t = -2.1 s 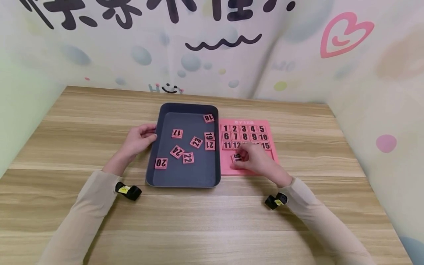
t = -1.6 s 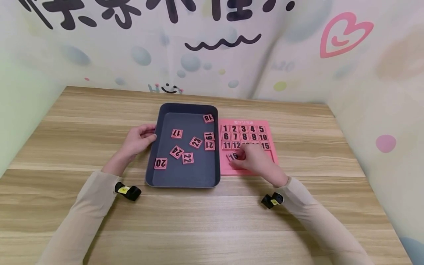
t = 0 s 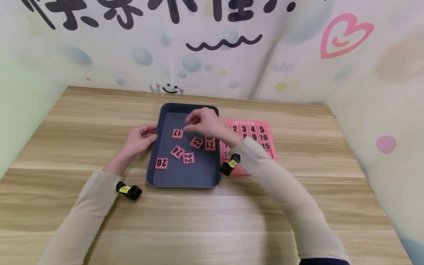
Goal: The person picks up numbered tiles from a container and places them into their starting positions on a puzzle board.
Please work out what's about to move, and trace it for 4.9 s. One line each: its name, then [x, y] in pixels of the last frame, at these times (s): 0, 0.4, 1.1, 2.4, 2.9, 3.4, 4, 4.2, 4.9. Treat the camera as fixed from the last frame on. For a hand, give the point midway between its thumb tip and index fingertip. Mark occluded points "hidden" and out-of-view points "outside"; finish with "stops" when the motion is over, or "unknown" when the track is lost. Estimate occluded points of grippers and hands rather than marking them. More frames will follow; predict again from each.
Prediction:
pink number 17 tile: [178, 133] [178, 134] [177, 133] [242, 155] [244, 157] [243, 158] [238, 155] stops
right hand: [185, 127] [176, 127] [176, 134] [239, 158] [241, 160] [244, 162] [240, 160] [240, 160] [219, 133]

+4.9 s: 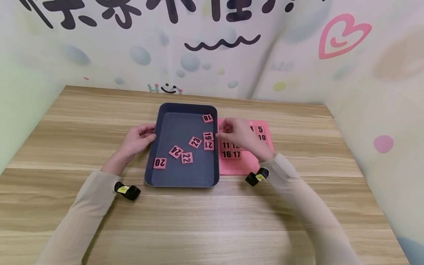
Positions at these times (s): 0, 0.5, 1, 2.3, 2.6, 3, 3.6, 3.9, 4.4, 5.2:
pink number 18 tile: [207, 119] hidden hidden [195, 125] [193, 127] [193, 122] [220, 124] [235, 136] [239, 147] [238, 150]
right hand: [217, 133] [200, 116] [195, 120] [194, 124] [194, 128] [194, 123] [220, 126] [235, 139] [240, 150] [238, 151]

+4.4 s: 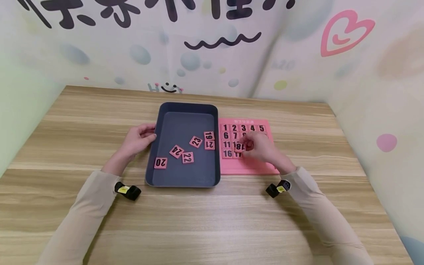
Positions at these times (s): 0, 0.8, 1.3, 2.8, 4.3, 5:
pink number 18 tile: [240, 146] [239, 149] [239, 149] [248, 154] hidden hidden
pink number 19 tile: [209, 135] [209, 135] [209, 135] [209, 135] [207, 137] [195, 136]
right hand: [241, 149] [239, 150] [239, 151] [249, 156] [205, 131] [191, 133]

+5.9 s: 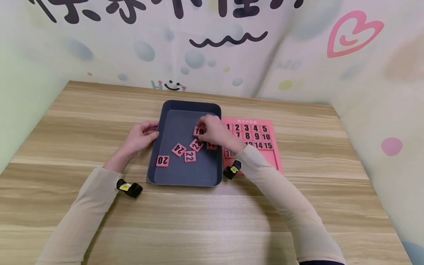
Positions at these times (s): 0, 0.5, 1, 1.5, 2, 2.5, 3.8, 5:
pink number 19 tile: [199, 132] [243, 142] [262, 156] stops
pink number 20 tile: [162, 161] [162, 161] [162, 161] [162, 161] [162, 161] [162, 161] [163, 161] [184, 138]
right hand: [197, 132] [239, 142] [260, 157] [261, 157] [241, 145] [193, 143] [163, 159] [185, 140]

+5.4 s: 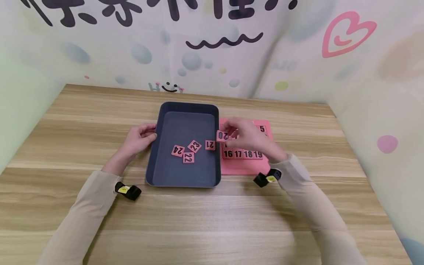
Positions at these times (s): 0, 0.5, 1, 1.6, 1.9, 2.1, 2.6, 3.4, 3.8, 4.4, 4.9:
pink number 20 tile: [223, 136] [254, 145] [257, 148] [258, 151] [259, 150] [259, 151] [262, 151] [270, 154] stops
right hand: [223, 138] [253, 148] [255, 150] [256, 153] [255, 152] [256, 153] [262, 153] [270, 157] [269, 156] [233, 140] [203, 143]

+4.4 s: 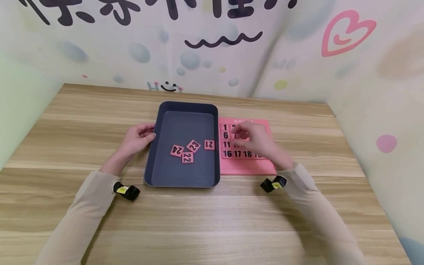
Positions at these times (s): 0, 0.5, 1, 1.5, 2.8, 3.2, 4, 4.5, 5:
pink number 21 tile: [209, 145] [209, 145] [206, 146] [199, 147] [199, 161] [199, 162] [199, 159] [228, 153] [231, 163]
right hand: [232, 139] [202, 142] [201, 144] [196, 149] [199, 159] [199, 160] [201, 159] [229, 155] [233, 164]

